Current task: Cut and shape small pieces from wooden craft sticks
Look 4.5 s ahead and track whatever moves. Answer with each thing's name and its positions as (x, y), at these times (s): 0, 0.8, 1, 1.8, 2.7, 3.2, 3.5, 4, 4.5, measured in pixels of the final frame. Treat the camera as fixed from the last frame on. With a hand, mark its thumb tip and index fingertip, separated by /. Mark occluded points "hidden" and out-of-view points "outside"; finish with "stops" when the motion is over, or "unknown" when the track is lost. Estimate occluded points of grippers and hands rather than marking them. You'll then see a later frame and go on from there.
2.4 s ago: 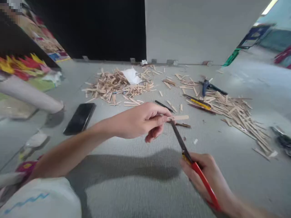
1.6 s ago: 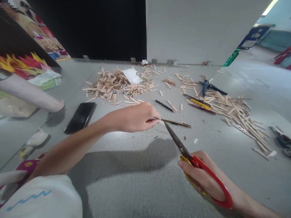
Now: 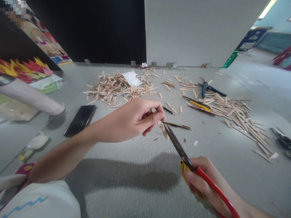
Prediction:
notched wooden craft stick: (161, 127) (163, 124) (162, 125) (164, 120) (161, 122) (167, 120) (170, 119) stops
left hand: (163, 115)/(161, 126) (162, 116)/(160, 128) (163, 118)/(158, 130) (169, 117)/(165, 123) (168, 114)/(169, 128) (172, 112)/(174, 125) (174, 111)/(178, 122) (177, 109)/(178, 120) (177, 111)/(181, 122)
right hand: (177, 169)/(194, 184) (174, 170)/(194, 187) (172, 171)/(195, 189) (174, 166)/(193, 188) (183, 169)/(191, 187) (177, 162)/(193, 188) (181, 163)/(191, 189) (183, 164)/(191, 189) (183, 162)/(189, 189)

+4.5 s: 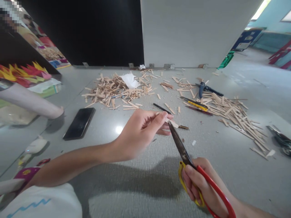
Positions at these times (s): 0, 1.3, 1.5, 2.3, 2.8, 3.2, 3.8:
notched wooden craft stick: (167, 120) (166, 121) (164, 121) (159, 120) (160, 121) stops
left hand: (173, 112)/(177, 122) (166, 122)/(174, 129) (164, 124)/(171, 130) (163, 119)/(165, 127) (166, 121)/(166, 128) (166, 119)/(164, 130) (166, 119)/(166, 129)
right hand: (181, 161)/(188, 188) (177, 163)/(199, 194) (175, 169)/(200, 199) (185, 170)/(189, 189) (178, 166)/(189, 192) (177, 164)/(189, 189) (177, 165)/(190, 191)

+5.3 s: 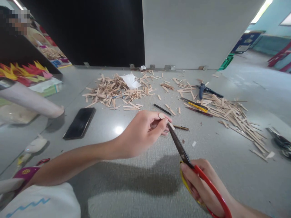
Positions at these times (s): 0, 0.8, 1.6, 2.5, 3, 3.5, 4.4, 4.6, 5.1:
notched wooden craft stick: (166, 121) (159, 121) (156, 123) (159, 107) (168, 118) (164, 120) (168, 116) (169, 118) (172, 119)
left hand: (171, 121)/(173, 130) (162, 118)/(165, 119) (160, 116)/(168, 119) (157, 105)/(164, 99) (168, 120)/(167, 120) (163, 124)/(165, 133) (165, 122)/(173, 118) (167, 125)/(175, 119) (169, 129)/(176, 121)
right hand: (179, 161)/(192, 187) (183, 166)/(197, 195) (178, 160)/(191, 189) (182, 163)/(191, 187) (184, 162)/(192, 185) (185, 159)/(191, 184) (193, 173)/(192, 187) (193, 174)/(192, 189) (197, 174)/(191, 189)

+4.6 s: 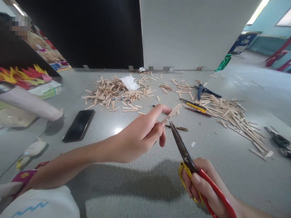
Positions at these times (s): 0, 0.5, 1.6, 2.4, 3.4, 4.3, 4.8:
left hand: (165, 126)/(173, 120) (167, 130)/(174, 122) (168, 133)/(170, 129) (170, 131)/(170, 128) (167, 125)/(171, 122) (168, 132)/(171, 126) (172, 133)/(172, 127)
right hand: (191, 174)/(191, 190) (195, 174)/(190, 190) (189, 163)/(192, 188) (183, 159)/(198, 195) (190, 157)/(187, 183) (185, 157)/(187, 193) (182, 156)/(188, 191)

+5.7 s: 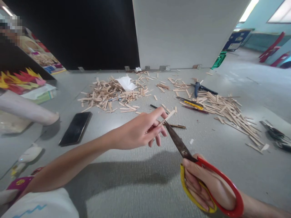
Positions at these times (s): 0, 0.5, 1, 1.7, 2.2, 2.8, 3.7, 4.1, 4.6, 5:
red and yellow handled scissors: (189, 158) (188, 156) (185, 157) (184, 158) (189, 153) (190, 158) (190, 161) (188, 159) (185, 158) (184, 150)
notched wooden craft stick: (163, 121) (162, 119) (164, 121) (161, 123) (160, 118) (160, 118) (165, 120) (165, 119) (154, 114) (160, 134)
left hand: (167, 128)/(166, 126) (165, 123)/(166, 124) (169, 129)/(172, 132) (162, 131)/(173, 129) (161, 127)/(169, 126) (165, 120)/(163, 121) (168, 133)/(166, 122) (172, 131)/(167, 121) (160, 113)/(161, 123) unknown
right hand: (182, 157)/(195, 187) (181, 156)/(197, 187) (179, 155)/(187, 183) (178, 157)/(193, 188) (184, 150)/(195, 182) (195, 162)/(190, 186) (191, 161)/(189, 186) (182, 158)/(192, 191) (170, 161)/(193, 173) (173, 148)/(190, 161)

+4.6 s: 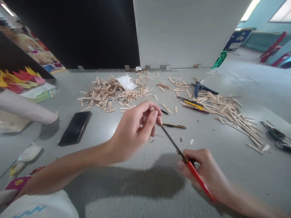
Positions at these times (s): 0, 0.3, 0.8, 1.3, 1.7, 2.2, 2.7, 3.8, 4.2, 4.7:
red and yellow handled scissors: (186, 159) (185, 150) (178, 145) (205, 121) stops
notched wooden craft stick: (155, 114) (161, 134) (176, 184) (158, 132) (156, 127) (151, 118) (155, 120) stops
thin metal file: (173, 126) (173, 126) (173, 126) (173, 126) (172, 119) (166, 121) (165, 122) (164, 125) (164, 126) (169, 116)
right hand: (171, 161)/(194, 174) (173, 149)/(190, 162) (171, 143)/(183, 153) (196, 118)/(200, 124) (173, 122)/(169, 123) (172, 127)/(164, 122) (173, 129)/(162, 121) (169, 129)/(162, 123) (169, 129)/(162, 123) (171, 126)/(165, 113)

